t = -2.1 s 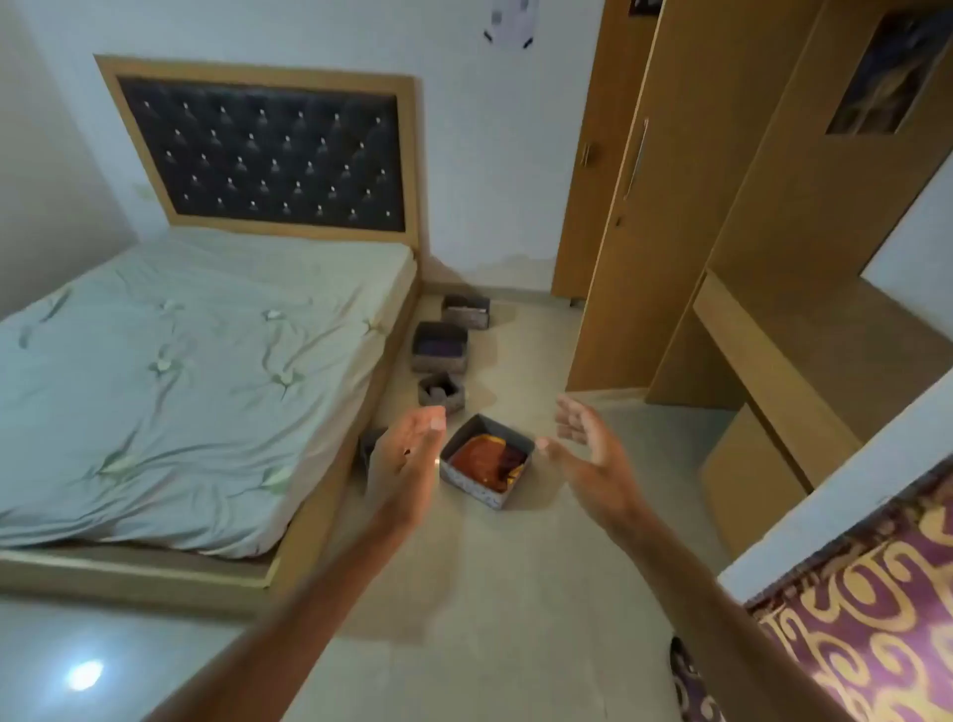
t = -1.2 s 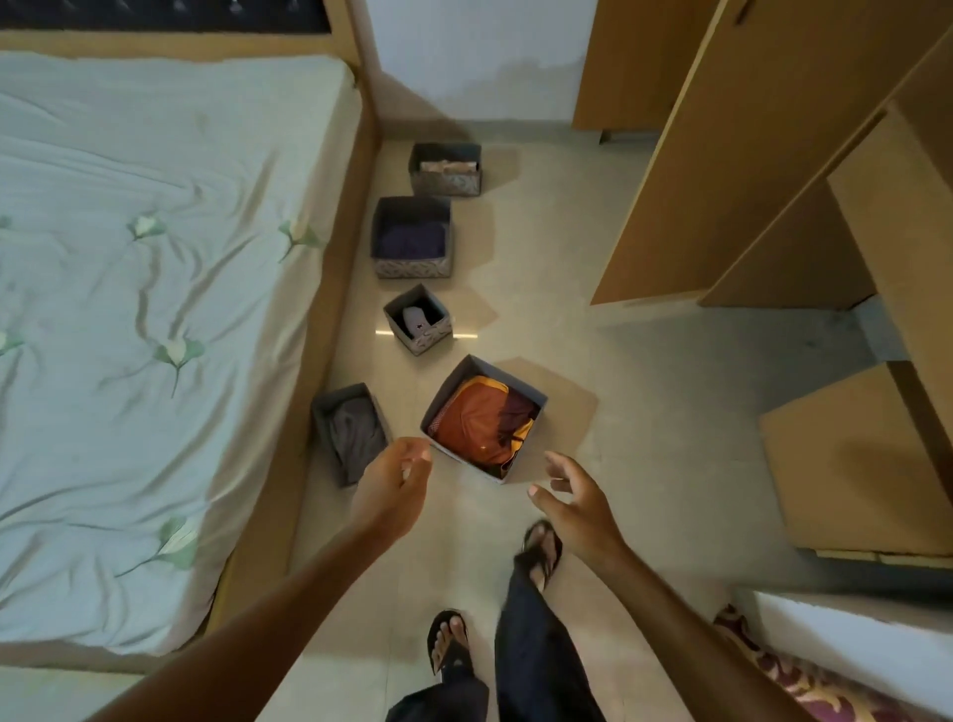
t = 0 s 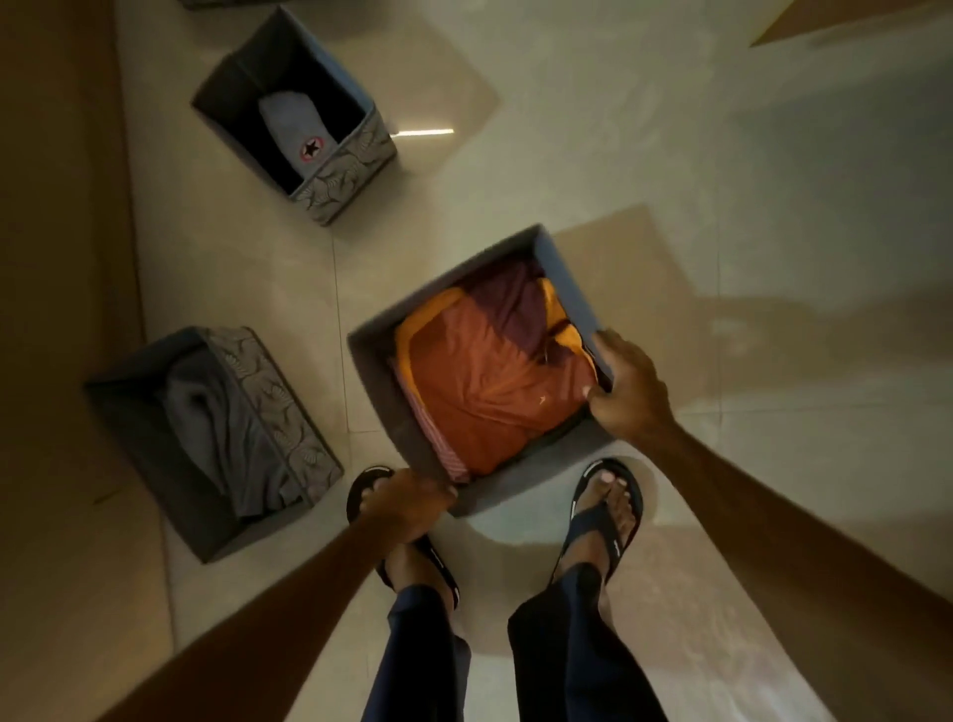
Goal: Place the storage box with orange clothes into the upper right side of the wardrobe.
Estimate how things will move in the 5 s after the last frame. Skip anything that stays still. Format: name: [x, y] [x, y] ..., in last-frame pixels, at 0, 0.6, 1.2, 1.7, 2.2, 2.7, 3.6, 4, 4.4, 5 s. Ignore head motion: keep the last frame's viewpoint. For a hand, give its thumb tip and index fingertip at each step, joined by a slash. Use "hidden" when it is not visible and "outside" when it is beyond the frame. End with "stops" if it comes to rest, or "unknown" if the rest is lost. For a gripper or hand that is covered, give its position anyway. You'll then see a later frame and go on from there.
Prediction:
gray fabric box with orange clothes: [484, 369] [510, 381] [538, 382] hidden hidden hidden hidden hidden hidden hidden
left hand: [456, 488]/[434, 494] [438, 394]/[414, 387] [423, 431]/[413, 372] unknown
right hand: [589, 391]/[595, 339] [587, 419]/[603, 378] [733, 445]/[698, 405] unknown

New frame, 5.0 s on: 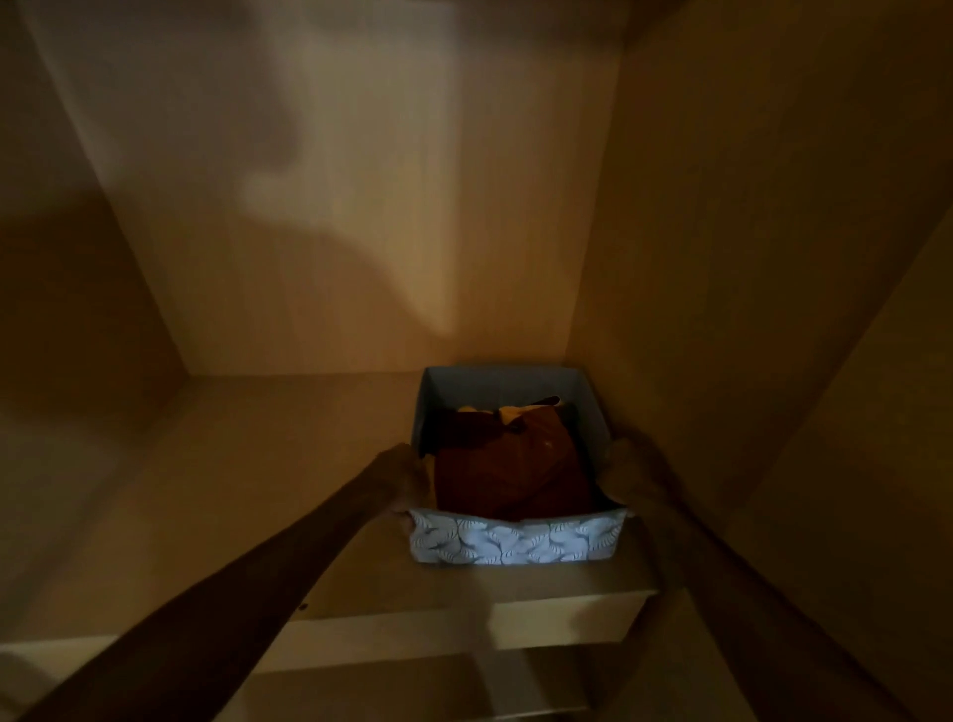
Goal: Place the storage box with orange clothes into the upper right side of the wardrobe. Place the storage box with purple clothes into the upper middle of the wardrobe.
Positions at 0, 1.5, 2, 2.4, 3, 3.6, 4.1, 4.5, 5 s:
gray fabric box with orange clothes: [514, 466] [515, 396] stops
left hand: [417, 485]/[420, 490] [476, 489]/[455, 405] [403, 510]/[397, 480] outside unknown
right hand: [608, 466]/[610, 464] [535, 458]/[552, 394] [482, 501]/[489, 451] [292, 695]/[285, 625] outside unknown

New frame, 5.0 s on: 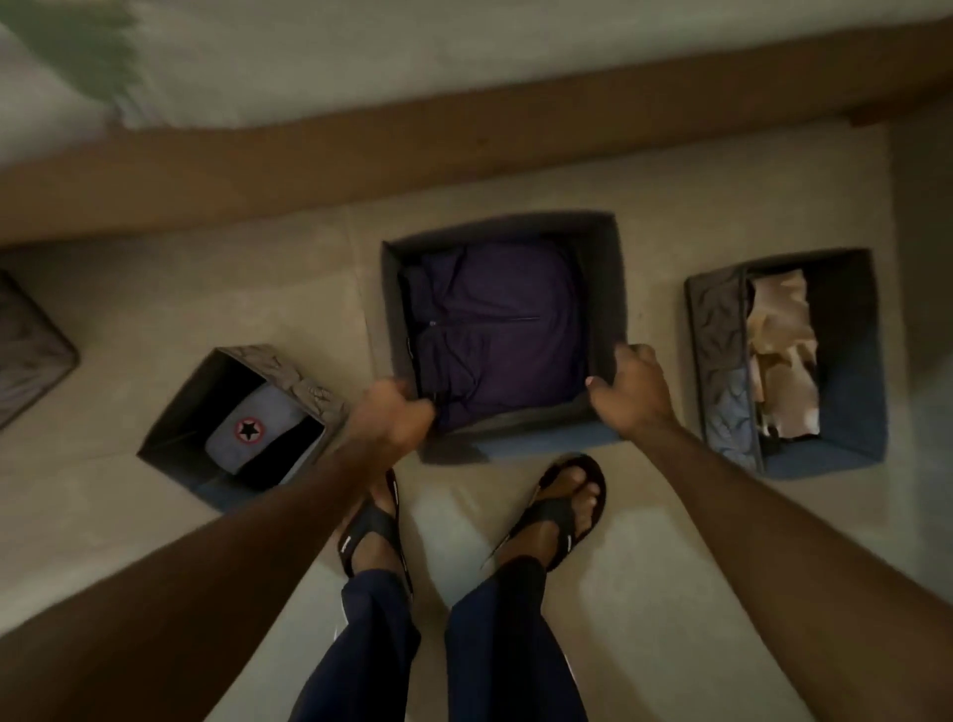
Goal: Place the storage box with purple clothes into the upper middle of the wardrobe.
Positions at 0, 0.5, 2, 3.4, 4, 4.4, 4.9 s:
gray fabric box with purple clothes: [503, 335] [476, 331] hidden hidden hidden hidden hidden
left hand: [426, 405]/[422, 409] [404, 412]/[388, 396] unknown
right hand: [592, 376]/[615, 352] [582, 399]/[590, 381] unknown

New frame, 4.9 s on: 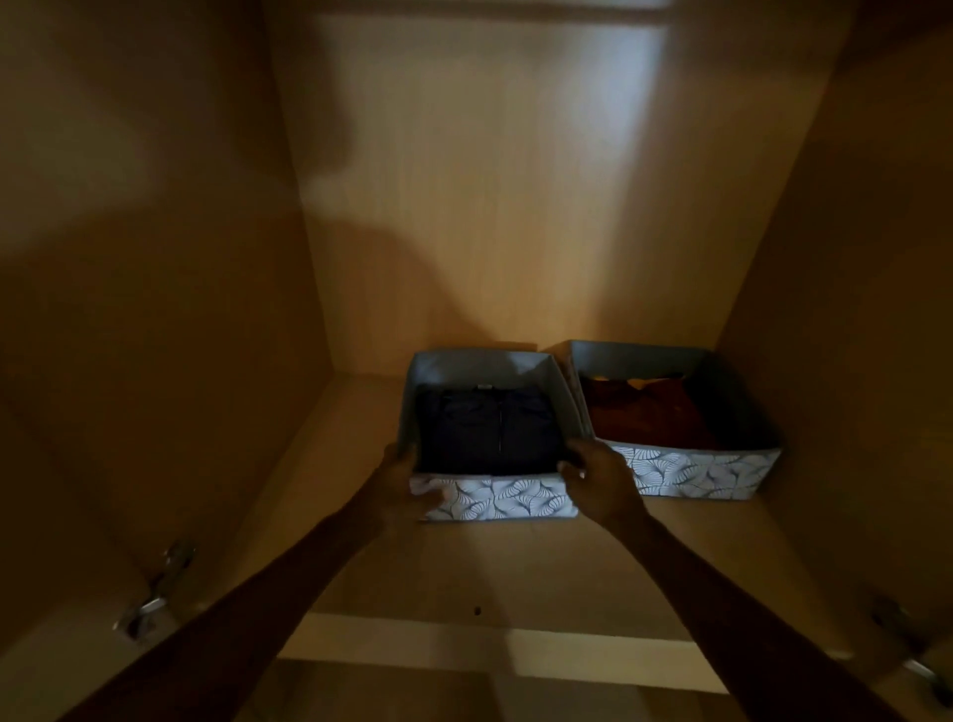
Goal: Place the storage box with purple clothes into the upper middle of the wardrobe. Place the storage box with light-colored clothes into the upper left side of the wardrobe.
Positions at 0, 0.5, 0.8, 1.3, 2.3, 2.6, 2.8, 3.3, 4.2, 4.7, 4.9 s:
gray fabric box with purple clothes: [490, 435] [493, 423] [493, 412] [491, 410] [501, 406] stops
left hand: [453, 494]/[416, 448] [472, 506]/[423, 417] [477, 482]/[429, 405] [469, 483]/[423, 406] outside outside outside unknown
right hand: [564, 467]/[564, 452] [535, 512]/[551, 426] [539, 496]/[547, 415] [538, 486]/[541, 412] outside outside outside unknown

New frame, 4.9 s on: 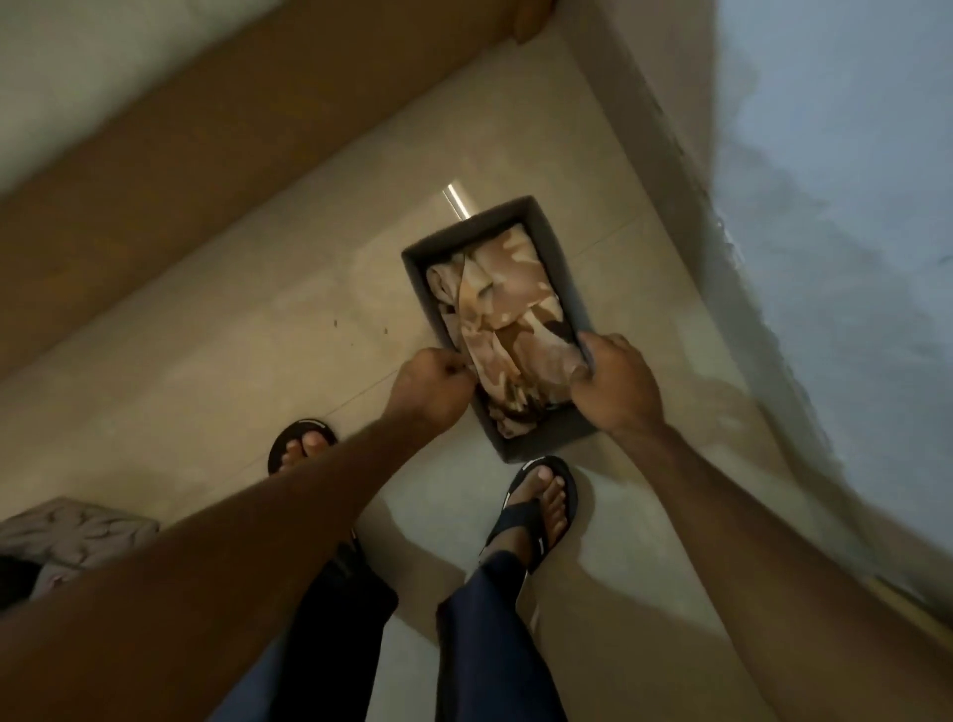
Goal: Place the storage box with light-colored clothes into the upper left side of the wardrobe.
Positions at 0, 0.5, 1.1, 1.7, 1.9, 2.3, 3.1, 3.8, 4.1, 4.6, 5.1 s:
narrow gray fabric box with beige patterned clothes: [503, 326] [474, 343] [472, 358] [523, 664] hidden hidden hidden hidden hidden hidden hidden
left hand: [467, 370]/[474, 377] [387, 402]/[367, 407] [383, 386]/[380, 359] outside/[234, 568] unknown
right hand: [577, 365]/[581, 337] [547, 383]/[561, 341] [549, 388]/[558, 381] outside unknown

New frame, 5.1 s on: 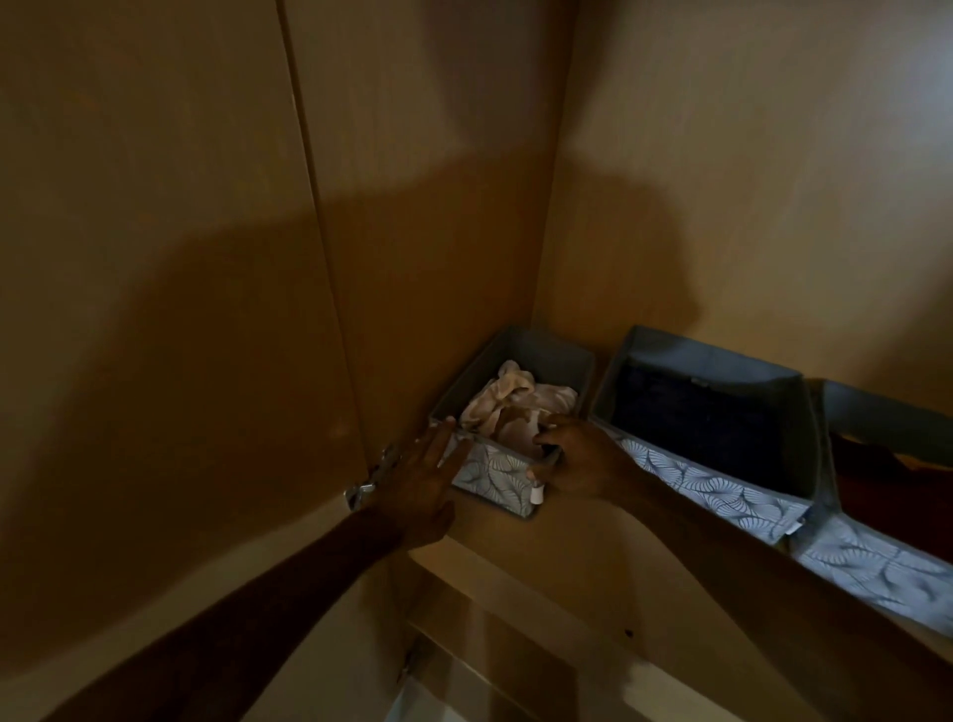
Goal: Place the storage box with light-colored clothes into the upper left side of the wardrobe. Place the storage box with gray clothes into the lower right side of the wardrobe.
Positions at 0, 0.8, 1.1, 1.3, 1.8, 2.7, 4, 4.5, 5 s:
narrow gray fabric box with beige patterned clothes: [514, 421] [544, 369] [539, 365] [538, 365] [544, 363] hidden hidden hidden hidden
left hand: [454, 505]/[466, 432] [500, 437]/[507, 366] [503, 437]/[506, 366] [500, 428]/[503, 365] [461, 466]/[459, 446] outside unknown
right hand: [527, 476]/[536, 446] [561, 404]/[571, 382] [556, 398]/[564, 379] [560, 401]/[566, 379] [533, 457]/[533, 439] outside unknown

